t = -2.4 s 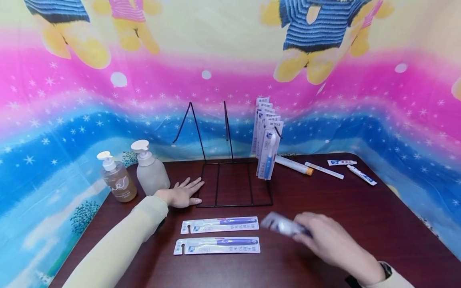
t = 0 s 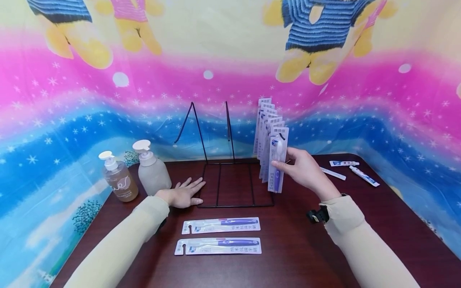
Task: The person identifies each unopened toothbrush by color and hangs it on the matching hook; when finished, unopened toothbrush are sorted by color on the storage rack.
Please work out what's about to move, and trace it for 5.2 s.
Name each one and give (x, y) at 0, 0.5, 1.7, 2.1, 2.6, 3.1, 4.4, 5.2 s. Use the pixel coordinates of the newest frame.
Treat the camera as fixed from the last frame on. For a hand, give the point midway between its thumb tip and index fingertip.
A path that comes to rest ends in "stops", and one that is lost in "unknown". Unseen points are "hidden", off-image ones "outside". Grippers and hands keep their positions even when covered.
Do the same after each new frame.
packaged purple toothbrush: (220, 226) (220, 226) (213, 225) (214, 225) (227, 189) (235, 172) (223, 136) (221, 134)
right hand: (269, 157) (278, 176) (215, 225) (215, 224) (224, 193) (228, 170) (225, 137) (218, 212)

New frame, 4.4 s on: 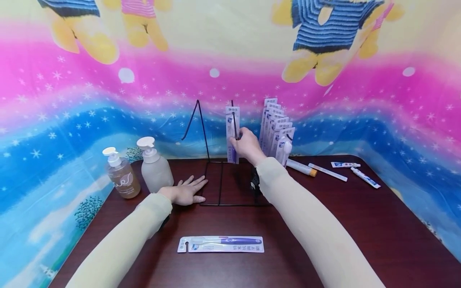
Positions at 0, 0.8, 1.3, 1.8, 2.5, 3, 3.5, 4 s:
packaged purple toothbrush: (220, 244) (220, 244) (218, 244) (218, 240) (243, 176) (238, 165) (235, 145) hidden
right hand: (230, 136) (222, 211) (221, 248) (221, 239) (233, 171) (230, 157) (228, 141) unknown

